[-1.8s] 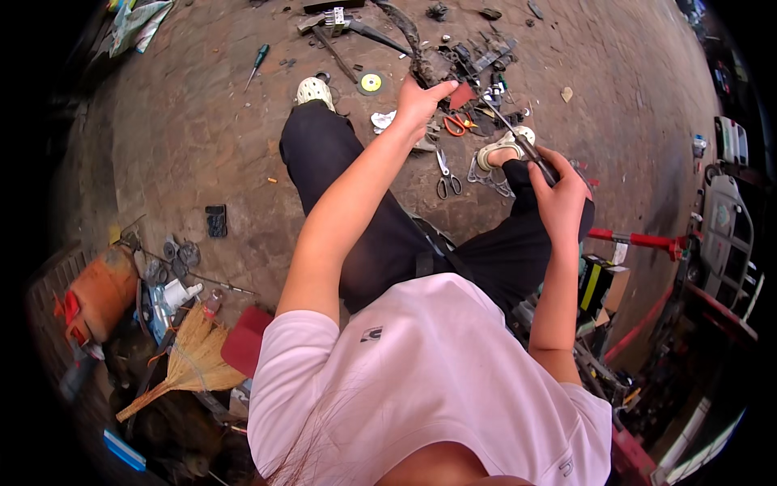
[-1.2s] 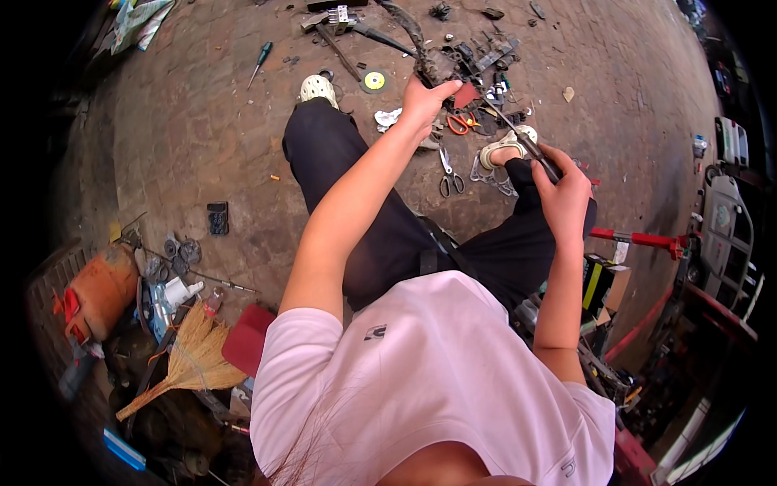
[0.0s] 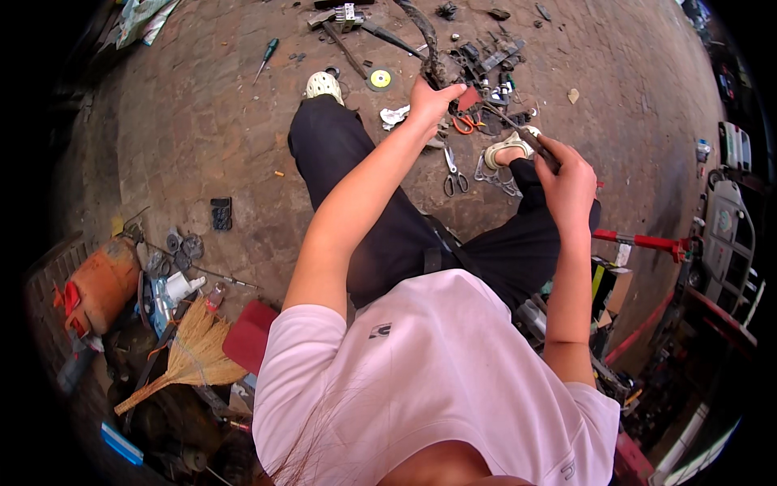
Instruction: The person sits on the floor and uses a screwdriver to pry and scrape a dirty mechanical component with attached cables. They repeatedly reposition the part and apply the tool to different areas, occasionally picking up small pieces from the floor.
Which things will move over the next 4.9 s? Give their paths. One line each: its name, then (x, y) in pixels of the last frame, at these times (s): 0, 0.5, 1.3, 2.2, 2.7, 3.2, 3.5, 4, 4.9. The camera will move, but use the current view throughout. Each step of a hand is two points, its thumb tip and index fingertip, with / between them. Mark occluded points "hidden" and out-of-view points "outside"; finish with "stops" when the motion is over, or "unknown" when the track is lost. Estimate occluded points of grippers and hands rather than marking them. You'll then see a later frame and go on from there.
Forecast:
long dark-handled screwdriver: (527, 137) (506, 127) (528, 120) (540, 132) (541, 131) (540, 131) (535, 131) (525, 126) (518, 124)
dirty switch assembly with cables and red plate: (446, 72) (445, 83) (471, 96) (452, 78) (453, 78) (453, 78) (453, 79) (447, 84) (451, 87)
left hand: (466, 86)/(447, 72) (457, 97)/(434, 81) (485, 118)/(476, 100) (467, 94)/(459, 89) (467, 95)/(460, 88) (470, 95)/(461, 87) (469, 96)/(460, 88) (456, 101)/(443, 94) (460, 106)/(449, 99)
right hand: (540, 157)/(545, 139) (526, 139)/(527, 128) (543, 125)/(529, 130) (563, 148)/(561, 142) (563, 147)/(562, 141) (562, 147)/(562, 139) (558, 150)/(561, 137) (543, 138)/(539, 125) (537, 136)/(535, 118)

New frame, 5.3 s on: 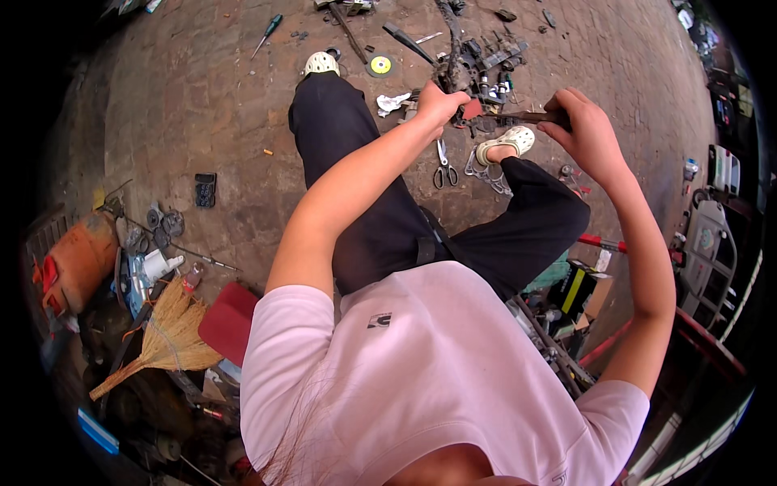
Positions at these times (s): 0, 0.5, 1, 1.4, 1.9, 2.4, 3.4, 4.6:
right hand: (542, 117)/(554, 110) (545, 121)/(552, 105) (544, 129)/(547, 115) (554, 103)/(565, 103) (555, 98)/(567, 105) (557, 117)/(560, 102) (564, 106)/(554, 112) (544, 128)/(560, 127)

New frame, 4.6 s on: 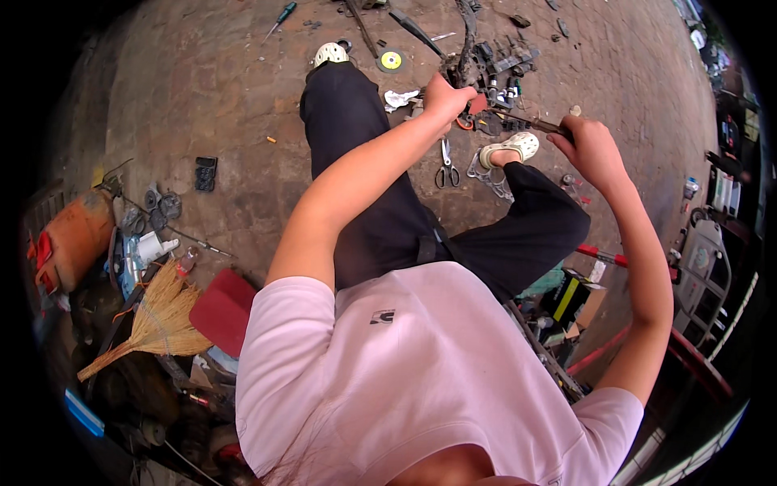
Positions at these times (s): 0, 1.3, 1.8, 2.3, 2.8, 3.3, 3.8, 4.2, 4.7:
long dark-handled screwdriver: (538, 124) (545, 107) (545, 111) (548, 98) (551, 101) (550, 105) (551, 104) (552, 104) (556, 112)
left hand: (473, 93)/(459, 81) (475, 84)/(459, 74) (478, 86)/(469, 77) (474, 84)/(467, 77) (473, 80)/(462, 71) (476, 84)/(466, 77) (479, 86)/(469, 77) (480, 84)/(470, 74) (472, 75)/(466, 68)
right hand: (553, 135)/(569, 136) (566, 104)/(578, 114) (565, 113)/(587, 118) (580, 72)/(581, 100) (579, 113)/(581, 107) (576, 101)/(593, 109) (579, 87)/(593, 98) (573, 101)/(585, 92) (582, 126)/(584, 116)

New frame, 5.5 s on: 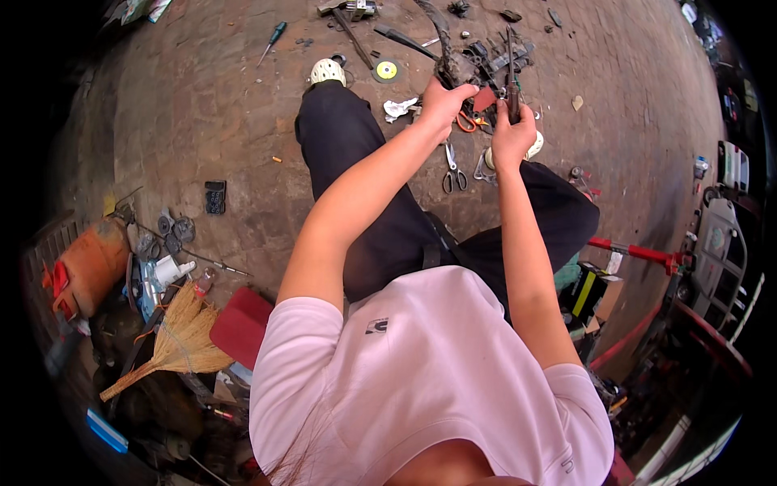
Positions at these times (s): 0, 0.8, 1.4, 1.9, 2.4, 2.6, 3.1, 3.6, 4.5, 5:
long dark-handled screwdriver: (512, 83) (527, 106) (551, 148) (550, 148) (548, 137) (547, 138) (545, 127) stops
dirty switch assembly with cables and red plate: (459, 72) (474, 78) (474, 72) (471, 71) stops
left hand: (476, 88)/(461, 77) (487, 100)/(471, 78) (485, 96)/(468, 64) (485, 94)/(470, 65) (485, 95)/(464, 60) (485, 95)/(463, 61) (485, 93)/(461, 59) (482, 92)/(462, 61) (485, 97)/(462, 65) (477, 92)/(460, 64)
right hand: (500, 102)/(506, 110) (532, 130)/(535, 122) (569, 170)/(572, 160) (568, 170)/(572, 160) (585, 149)/(573, 148) (575, 152)/(568, 155) (576, 135)/(573, 136) (589, 125)/(585, 127) (573, 130)/(577, 124) (573, 135)/(577, 116)

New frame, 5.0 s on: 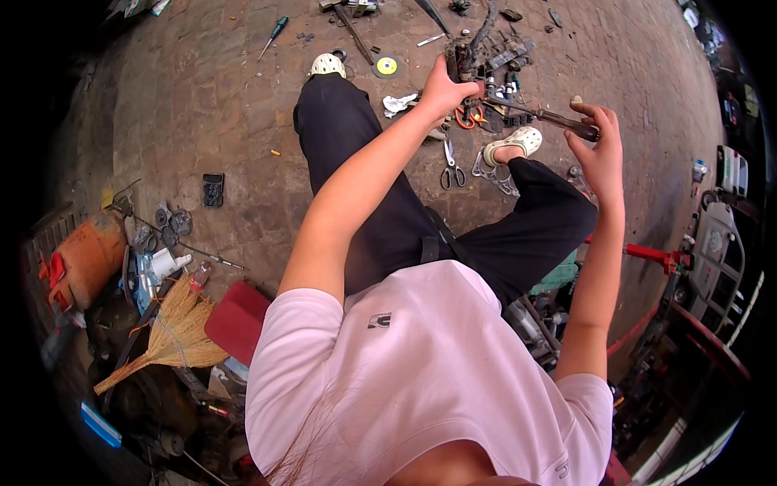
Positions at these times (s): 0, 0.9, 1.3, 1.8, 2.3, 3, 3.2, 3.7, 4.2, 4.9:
long dark-handled screwdriver: (545, 115) (549, 116) (511, 77) (506, 84) (509, 102) (520, 105) (519, 112) (525, 109) (534, 119) (530, 110)
dirty switch assembly with cables and red plate: (465, 66) (463, 60) (472, 64) (473, 69) (475, 75) (479, 85) (478, 87) (484, 94) (495, 95) (497, 93)
left hand: (476, 86)/(460, 59) (478, 82)/(458, 53) (485, 88)/(467, 57) (485, 91)/(464, 61) (489, 93)/(467, 64) (488, 104)/(473, 76) (493, 105)/(474, 83) (486, 100)/(474, 94) (490, 113)/(482, 95) (490, 115)/(484, 89)
right hand: (572, 129)/(576, 110) (559, 141)/(565, 142) (494, 93)/(496, 106) (488, 98)/(494, 106) (489, 100)/(487, 108) (500, 113)/(499, 116) (497, 120)/(497, 124) (505, 123)/(507, 125) (514, 134)/(515, 136) (513, 124)/(510, 128)

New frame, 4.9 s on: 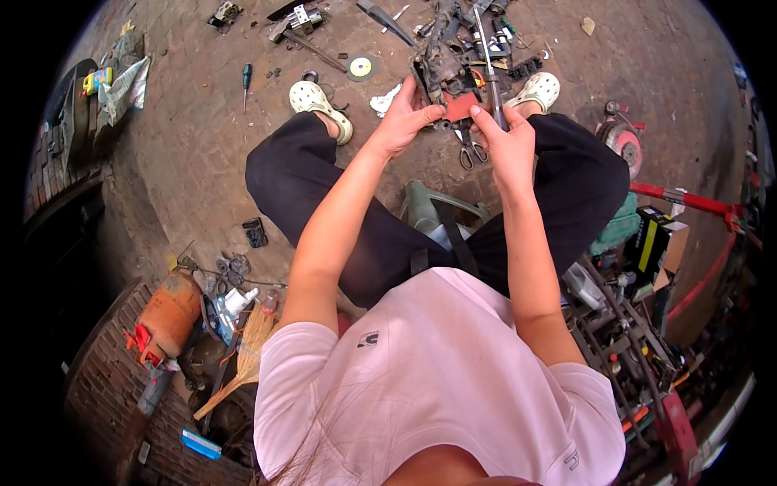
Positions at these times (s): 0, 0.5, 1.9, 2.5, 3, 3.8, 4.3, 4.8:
long dark-handled screwdriver: (493, 80) (459, 78) (461, 31) (377, 38) (441, 55) (493, 147) (488, 149) (479, 158)
dirty switch assembly with cables and red plate: (446, 75) (430, 78) (454, 104) (454, 112) (444, 92) (438, 74) (436, 69) (419, 68)
left hand: (445, 106)/(436, 72) (426, 105)/(432, 89) (464, 141)/(458, 106) (462, 137)/(462, 104) (459, 127)/(467, 95) (452, 112)/(450, 76) (453, 111)/(444, 69) (442, 108)/(442, 75)
right hand: (475, 108)/(477, 110) (452, 117)/(466, 121) (442, 76)/(464, 81) (400, 72)/(416, 56) (467, 88)/(476, 67) (533, 176)/(535, 147) (522, 182)/(525, 150) (514, 187)/(516, 157)

